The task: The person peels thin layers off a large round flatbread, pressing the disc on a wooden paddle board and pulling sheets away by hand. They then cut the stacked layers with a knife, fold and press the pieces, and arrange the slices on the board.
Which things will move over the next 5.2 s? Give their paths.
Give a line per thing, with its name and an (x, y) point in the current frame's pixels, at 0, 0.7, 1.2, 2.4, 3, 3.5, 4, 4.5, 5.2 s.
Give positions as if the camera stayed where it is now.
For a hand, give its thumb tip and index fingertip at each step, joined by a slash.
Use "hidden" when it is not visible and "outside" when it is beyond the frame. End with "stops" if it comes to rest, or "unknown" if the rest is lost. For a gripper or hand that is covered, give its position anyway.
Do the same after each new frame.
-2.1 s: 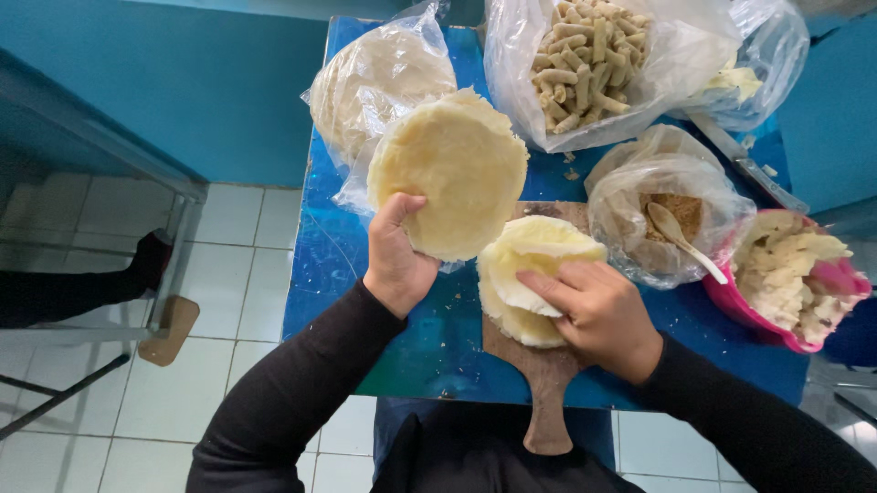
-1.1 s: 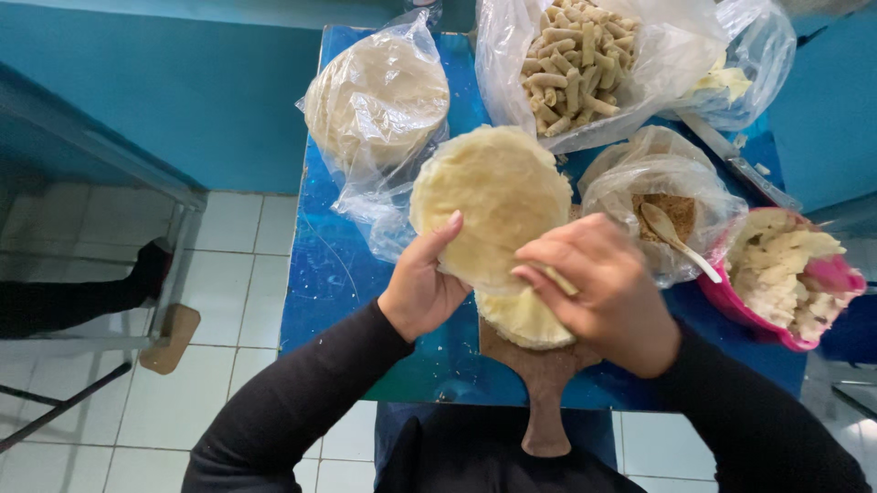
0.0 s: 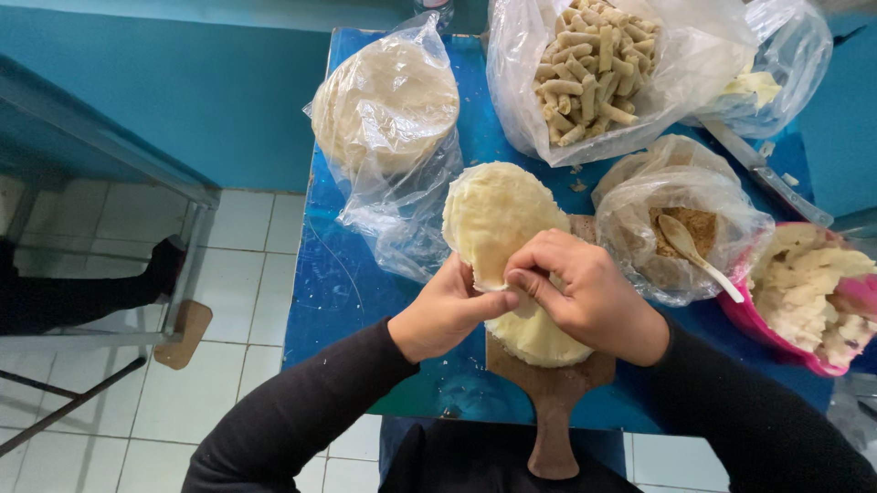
stack of thin round flatbread sheets: (500, 223) (493, 220) (513, 225) (506, 271) (494, 263) (443, 172) (461, 174) (487, 220) (518, 278)
thin round flatbread sheet: hidden hidden hidden (545, 255) (617, 221) (592, 191) (530, 286) (530, 303) (530, 303)
left hand: (506, 301)/(513, 242) (492, 277)/(502, 221) (503, 302)/(502, 211) (486, 257)/(502, 224) (459, 246)/(480, 215) (387, 186)/(414, 151) (413, 195)/(429, 164) (438, 240)/(458, 202) (499, 333)/(486, 261)
right hand: (516, 280)/(514, 276) (528, 296)/(521, 279) (521, 272)/(523, 260) (565, 204)/(518, 204) (661, 184)/(606, 193) (595, 241)/(590, 227) (517, 324)/(498, 271) (521, 326)/(526, 293) (537, 301)/(540, 295)

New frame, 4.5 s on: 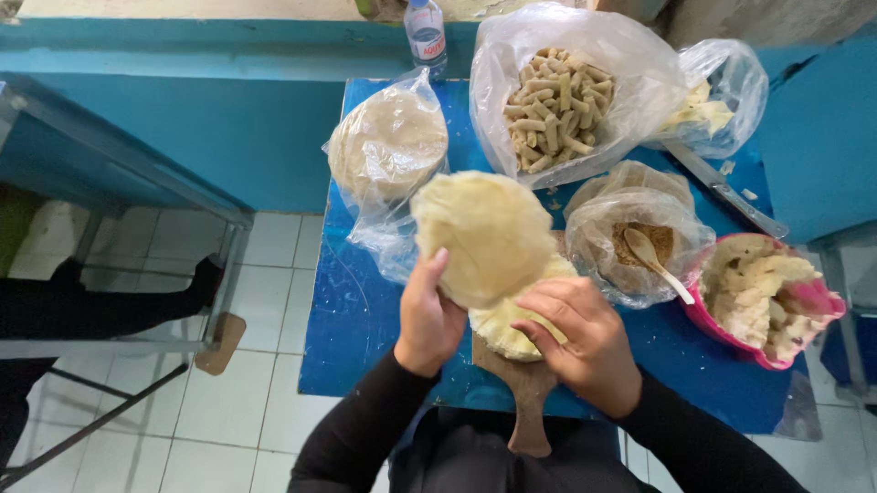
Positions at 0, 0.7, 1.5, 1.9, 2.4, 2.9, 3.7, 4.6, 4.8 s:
stack of thin round flatbread sheets: (482, 236) (513, 287) (502, 324) (458, 325) (389, 309) (390, 301) (503, 301) (499, 304) (495, 316)
thin round flatbread sheet: hidden hidden (548, 284) (577, 274) (527, 296) (525, 293) (538, 270) stops
left hand: (439, 254)/(458, 220) (497, 338)/(486, 272) (474, 329)/(489, 301) (406, 335)/(423, 300) (340, 332)/(365, 291) (354, 329)/(375, 295) (458, 308)/(504, 288) (491, 345)/(503, 313) (478, 335)/(498, 314)
right hand: (513, 330)/(517, 300) (528, 307)/(531, 303) (595, 272)/(569, 260) (650, 240)/(612, 236) (534, 340)/(507, 304) (521, 360)/(497, 318) (515, 362)/(516, 335) (518, 332)/(527, 318) (531, 324)/(533, 321)

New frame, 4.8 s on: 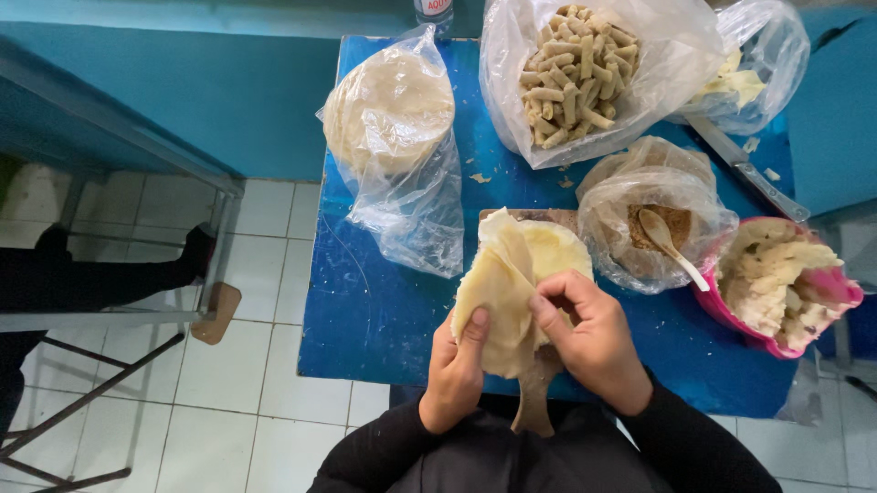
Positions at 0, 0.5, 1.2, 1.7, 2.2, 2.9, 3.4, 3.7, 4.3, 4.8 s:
stack of thin round flatbread sheets: (497, 294) (499, 299) (509, 299) (506, 300) (513, 313) (528, 318) (524, 322) (520, 327) stops
left hand: (480, 314)/(500, 292) (475, 307)/(496, 287) (497, 322)/(507, 289) (502, 322)/(511, 292) (506, 328)/(516, 294) (516, 336)/(530, 305) (517, 341)/(518, 300) (500, 311)/(506, 291) (507, 317)/(506, 282) (500, 317)/(508, 291)
right hand: (534, 303)/(536, 299) (525, 314)/(528, 300) (529, 329)/(527, 308) (526, 336)/(525, 313) (547, 300)/(544, 281) (552, 304)/(546, 277) (547, 300)/(537, 288) (559, 287)/(545, 281) (555, 284)/(555, 266) (555, 283)/(543, 277)

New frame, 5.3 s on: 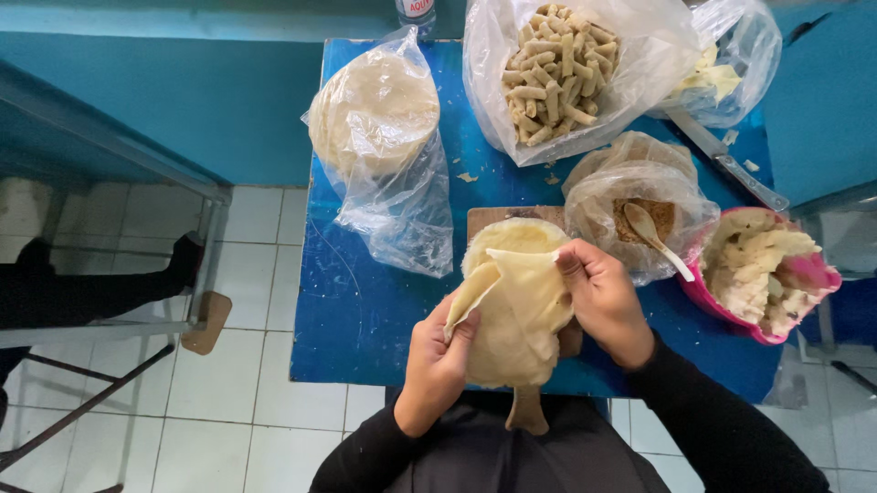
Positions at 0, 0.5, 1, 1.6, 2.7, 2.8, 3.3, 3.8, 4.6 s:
stack of thin round flatbread sheets: (499, 329) (498, 337) (476, 349) (394, 348) (396, 318) (398, 302) (483, 273) (500, 269) (493, 280)
thin round flatbread sheet: (534, 290) (537, 297) (549, 303) (623, 220) (526, 275) (526, 274) (546, 258) stops
left hand: (476, 313)/(486, 286) (474, 314)/(485, 288) (443, 326)/(461, 302) (357, 325)/(372, 302) (354, 311)/(365, 282) (357, 305)/(369, 277) (439, 287)/(470, 262) (473, 311)/(503, 299) (474, 321)/(498, 290)
right hand: (562, 251)/(547, 265) (556, 250)/(554, 260) (566, 242)/(533, 258) (630, 196)/(601, 199) (504, 340)/(506, 315) (513, 338)/(507, 319) (502, 347)/(507, 319) (497, 333)/(500, 313) (525, 306)/(519, 296)

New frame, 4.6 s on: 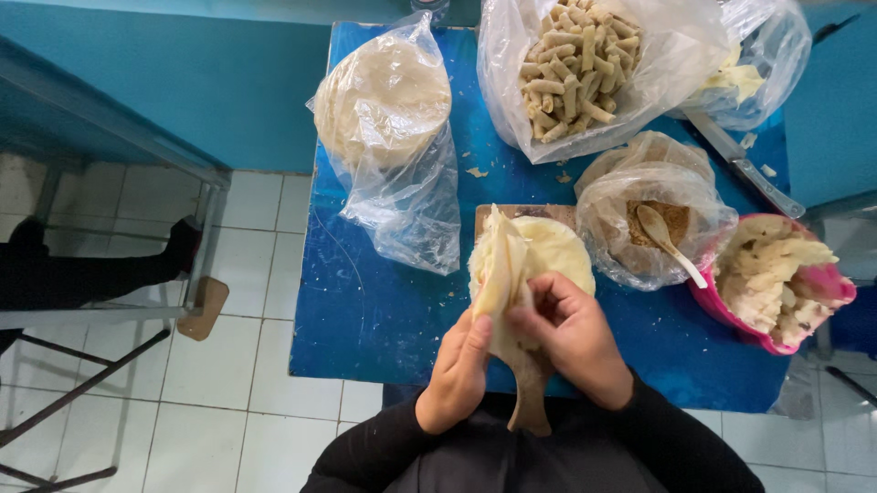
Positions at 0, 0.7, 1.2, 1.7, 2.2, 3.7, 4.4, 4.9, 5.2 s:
stack of thin round flatbread sheets: (496, 277) (393, 290) (382, 288) (393, 290) (401, 289) (417, 279) (499, 268) (512, 266) (516, 269)
thin round flatbread sheet: hidden (623, 263) (529, 280) (527, 280) (528, 275) (535, 274) (526, 266) stops
left hand: (476, 318)/(500, 287) (330, 309)/(361, 270) (314, 311)/(344, 270) (327, 307)/(360, 268) (332, 306)/(364, 267) (348, 294)/(380, 253) (452, 299)/(485, 260) (500, 324)/(492, 268) (506, 321)/(498, 267)
right hand: (527, 304)/(522, 294) (655, 226)/(638, 229) (534, 240)/(530, 232) (530, 244)/(530, 215) (507, 293)/(517, 287) (501, 347)/(496, 284) (505, 335)/(509, 313) (523, 320)/(516, 310) (522, 325)/(516, 318)

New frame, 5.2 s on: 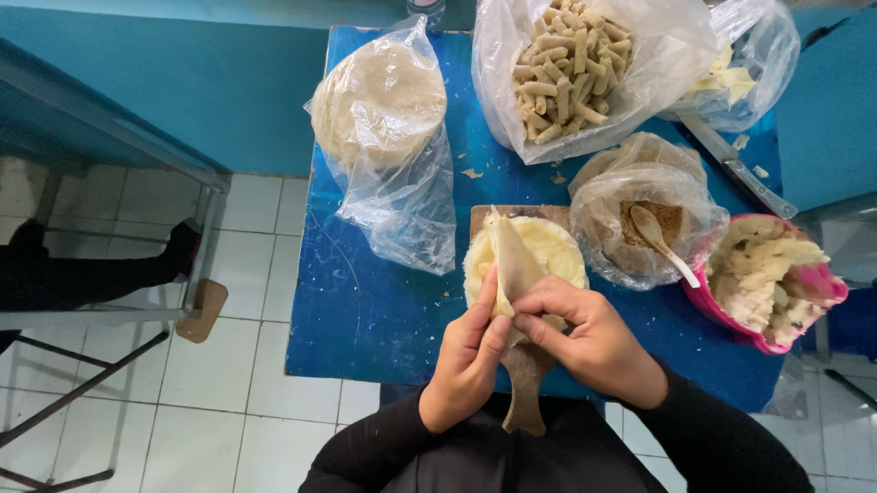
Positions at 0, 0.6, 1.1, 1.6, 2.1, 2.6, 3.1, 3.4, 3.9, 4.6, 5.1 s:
stack of thin round flatbread sheets: (513, 270) (525, 272) (524, 275) (518, 286) (510, 293) (521, 295) (488, 284) (457, 277) (353, 275) (379, 274) (390, 277)
thin round flatbread sheet: hidden hidden hidden hidden hidden hidden (562, 275) (567, 292) (588, 281) (532, 280) (524, 279)
left hand: (503, 322)/(495, 268) (523, 335)/(522, 284) (510, 322)/(521, 286) (495, 317)/(515, 295) (474, 303)/(498, 292) (497, 315)/(518, 297) (426, 289)/(460, 260) (391, 285)/(422, 250) (296, 290)/(320, 247) (322, 290)/(348, 251) (332, 289)/(359, 251)
right hand: (519, 325)/(513, 318) (531, 318)/(526, 313) (524, 325)/(525, 315) (527, 329)/(527, 325) (548, 316)/(542, 307) (556, 307)/(531, 286) (614, 276)/(561, 260) (645, 272)/(587, 256) (634, 261)/(593, 250) (537, 251)/(523, 239) (518, 255)/(521, 233)

